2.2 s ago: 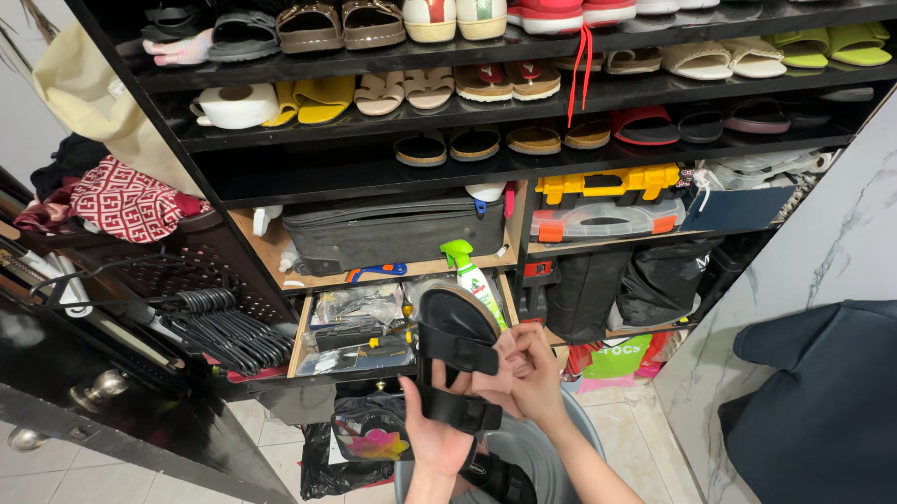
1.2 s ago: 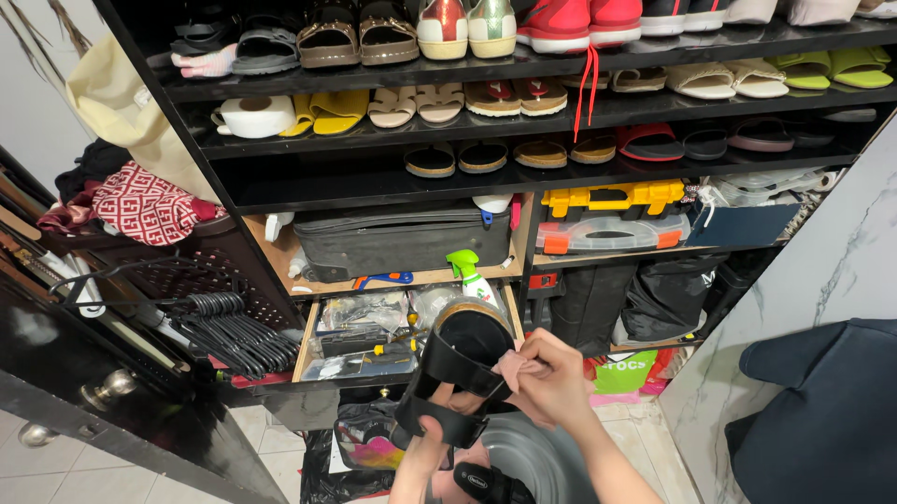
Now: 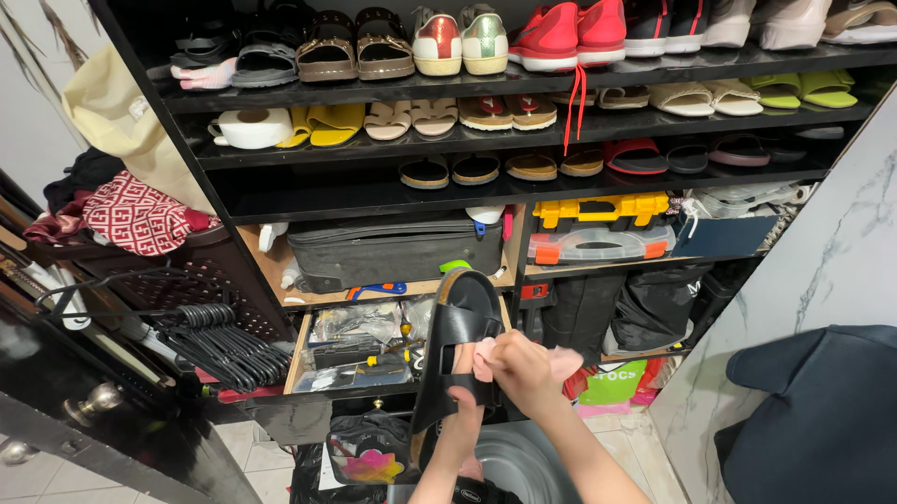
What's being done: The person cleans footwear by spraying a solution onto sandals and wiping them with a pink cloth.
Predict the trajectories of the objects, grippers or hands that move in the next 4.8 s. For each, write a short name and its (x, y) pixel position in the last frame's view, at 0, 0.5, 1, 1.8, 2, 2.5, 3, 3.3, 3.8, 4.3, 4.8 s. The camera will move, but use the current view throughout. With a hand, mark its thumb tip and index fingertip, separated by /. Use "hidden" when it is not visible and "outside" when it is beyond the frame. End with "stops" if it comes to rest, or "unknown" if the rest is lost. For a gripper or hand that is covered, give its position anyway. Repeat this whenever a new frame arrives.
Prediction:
black two-strap sandal: (454, 361) (450, 362) (454, 357) (440, 389) (439, 390) (431, 372) (463, 386) (457, 376) (438, 396) (426, 418) (433, 384)
pink cloth: (526, 363) (518, 364) (565, 350) (477, 360) (479, 365) (554, 354) (503, 372) (501, 388) (538, 358) (525, 353) (549, 359)
left hand: (456, 391)/(474, 345) (424, 376)/(474, 342) (399, 363)/(451, 331) (422, 383)/(465, 353) (426, 382)/(468, 357) (350, 387)/(407, 327) (387, 387)/(452, 348) (375, 383)/(454, 341) (442, 429)/(460, 405) (481, 459)/(479, 399) (470, 440)/(429, 341)
right hand: (481, 360)/(497, 357) (473, 362)/(488, 349) (567, 320)/(554, 316) (483, 357)/(484, 347) (483, 346)/(492, 350) (548, 300)/(542, 297) (501, 339)/(490, 328) (504, 365)/(497, 343) (521, 342)/(507, 309) (516, 367)/(491, 320) (583, 269)/(594, 252)

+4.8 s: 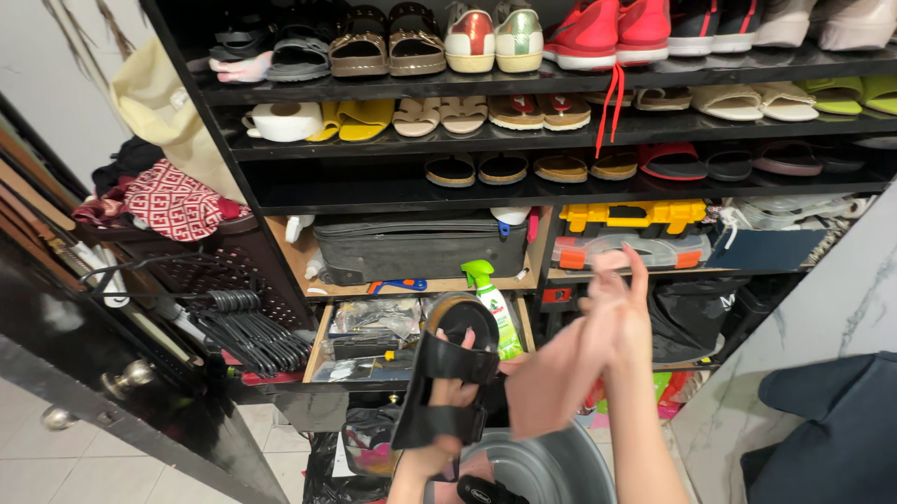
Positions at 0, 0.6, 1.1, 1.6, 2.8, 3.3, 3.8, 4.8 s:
black two-strap sandal: (448, 381) (463, 381) (457, 396) (457, 399) (445, 386) (438, 382) (437, 389) (425, 385)
pink cloth: (568, 364) (516, 375) (487, 351) (484, 343) (493, 333) (506, 370) (495, 363) (495, 395)
left hand: (483, 439)/(446, 337) (405, 381)/(449, 338) (464, 401)/(465, 369) (443, 416)/(458, 373) (435, 423)/(461, 368) (433, 443)/(457, 382) (423, 433)/(457, 372) (438, 432)/(442, 362)
right hand: (608, 275)/(621, 258) (527, 357)/(521, 346) (488, 346)/(490, 339) (485, 350)/(493, 350) (503, 348)/(491, 325) (499, 351)/(499, 346) (476, 343)/(485, 338) (492, 367)/(490, 354)

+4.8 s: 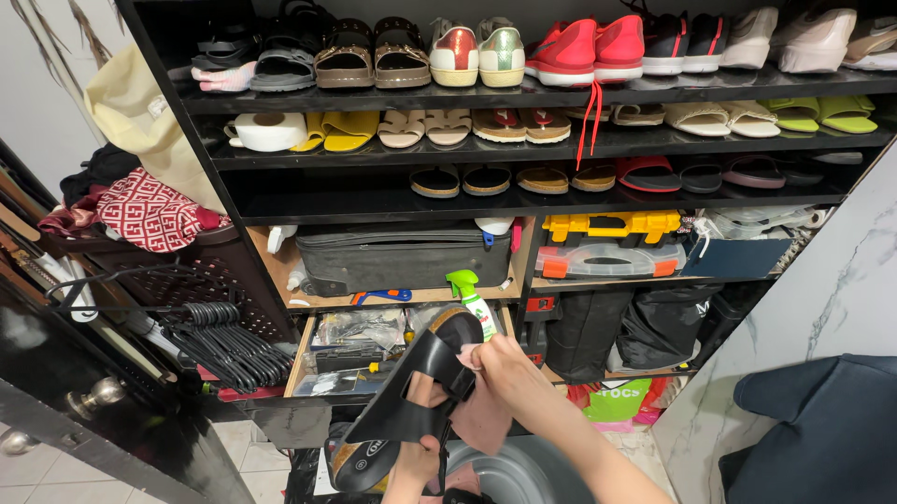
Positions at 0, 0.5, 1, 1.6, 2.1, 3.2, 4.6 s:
black two-strap sandal: (413, 396) (441, 395) (435, 383) (474, 375) (433, 385) (401, 362) (441, 399)
pink cloth: (484, 403) (532, 414) (520, 430) (517, 451) (518, 410) (441, 396) (432, 337)
left hand: (428, 444)/(430, 373) (365, 420)/(436, 362) (380, 392)/(419, 343) (401, 383)/(420, 374) (363, 365)/(371, 340) (342, 348)/(371, 337) (381, 358)/(411, 331)
right hand: (480, 375)/(478, 362) (560, 374)/(549, 356) (483, 419)/(482, 399) (512, 406)/(497, 388) (521, 381)/(513, 366) (483, 441)/(450, 404) (427, 410)/(434, 398)

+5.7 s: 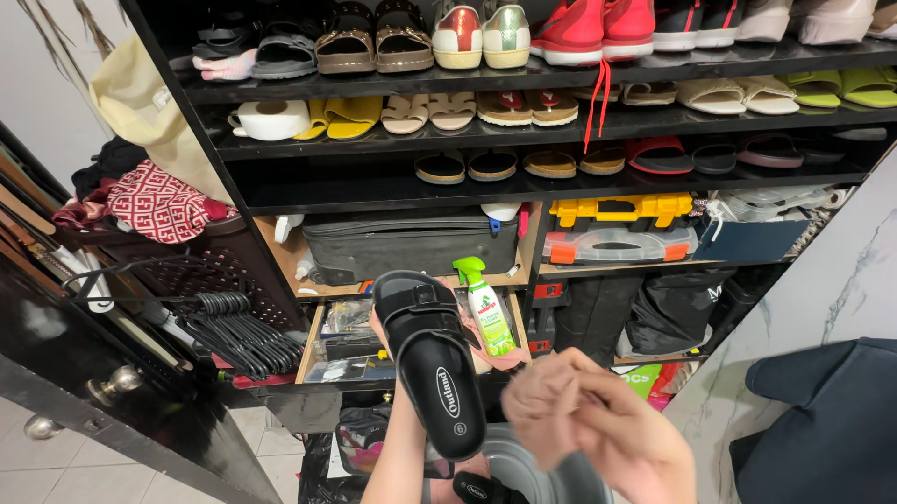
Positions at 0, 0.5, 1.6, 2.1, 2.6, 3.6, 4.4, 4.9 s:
black two-strap sandal: (429, 357) (443, 352) (465, 388) (466, 385) (468, 391) (483, 378) (454, 375) (463, 355)
pink cloth: (544, 406) (462, 416) (469, 384) (479, 382) (472, 387) (481, 369) (470, 366) (456, 347)
left hand: (372, 301)/(417, 285) (379, 315)/(429, 295) (409, 329)/(445, 315) (409, 325)/(443, 312) (410, 333)/(448, 319) (440, 354)/(478, 346) (408, 353)/(438, 332) (414, 335)/(453, 326)
right hand: (575, 403)/(555, 377) (464, 470)/(455, 424) (463, 411)/(443, 379) (468, 414)/(459, 371) (470, 411)/(449, 384) (463, 398)/(460, 377) (465, 418)/(464, 383) (461, 401)/(445, 362)

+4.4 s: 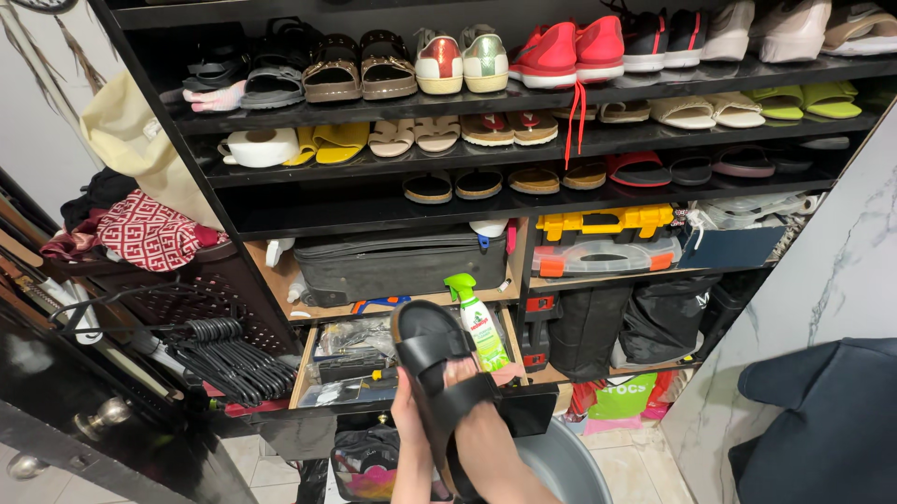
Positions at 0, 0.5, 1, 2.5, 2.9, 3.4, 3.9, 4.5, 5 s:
black two-strap sandal: (444, 385) (452, 364) (448, 367) (415, 354) (426, 352) (419, 360) (435, 357) (403, 357) (407, 375)
pink cloth: (460, 375) (445, 356) (443, 359) (462, 439) (470, 380) (480, 421) (472, 408) (454, 413) (531, 415)
left hand: (398, 365)/(426, 343) (403, 348)/(441, 336) (398, 349)/(437, 336) (363, 333)/(393, 311) (389, 334)/(420, 315) (374, 339)/(398, 320) (403, 348)/(389, 328) (372, 354)/(353, 339) (359, 365)/(388, 345)
right hand: (456, 428)/(455, 392) (451, 410)/(434, 372) (456, 432)/(433, 396) (469, 456)/(451, 422) (472, 399)/(463, 372) (503, 435)/(470, 408) (480, 443)/(460, 422) (458, 453)/(445, 433) (539, 404)/(537, 379)

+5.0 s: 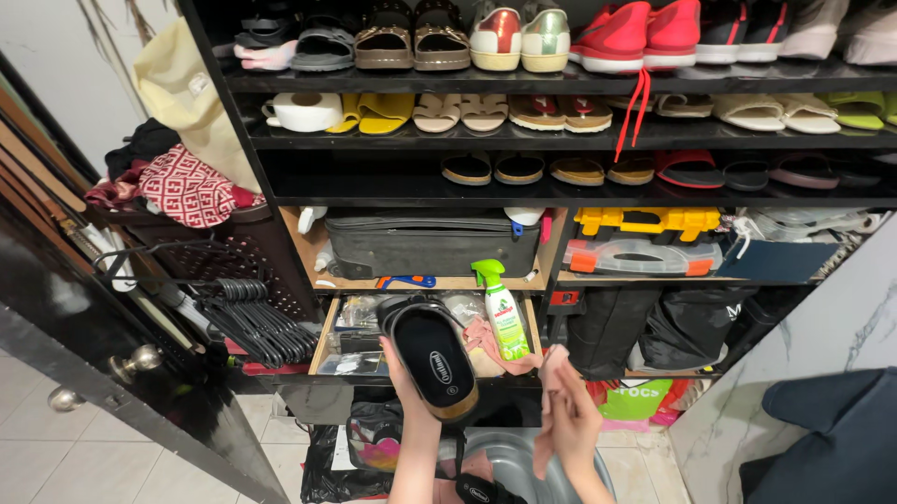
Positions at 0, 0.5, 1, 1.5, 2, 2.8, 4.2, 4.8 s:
black two-strap sandal: (430, 353) (447, 357) (455, 370) (484, 382) (503, 406) (499, 401) (436, 340) (460, 334)
pink cloth: (551, 406) (474, 413) (497, 433) (544, 365) (538, 355) (514, 338) (502, 442) (534, 325)
left hand: (384, 339)/(413, 321) (451, 350)/(468, 326) (446, 343)/(492, 327) (451, 369)/(494, 368) (470, 382)/(495, 385) (472, 372)/(490, 373) (401, 375)/(423, 336) (409, 384)/(427, 384)
right hand: (560, 395)/(561, 370) (492, 442)/(478, 427) (516, 451)/(499, 435) (553, 351)/(550, 334) (532, 324)/(519, 318) (512, 351)/(514, 340) (519, 415)/(499, 420) (517, 271)/(502, 280)

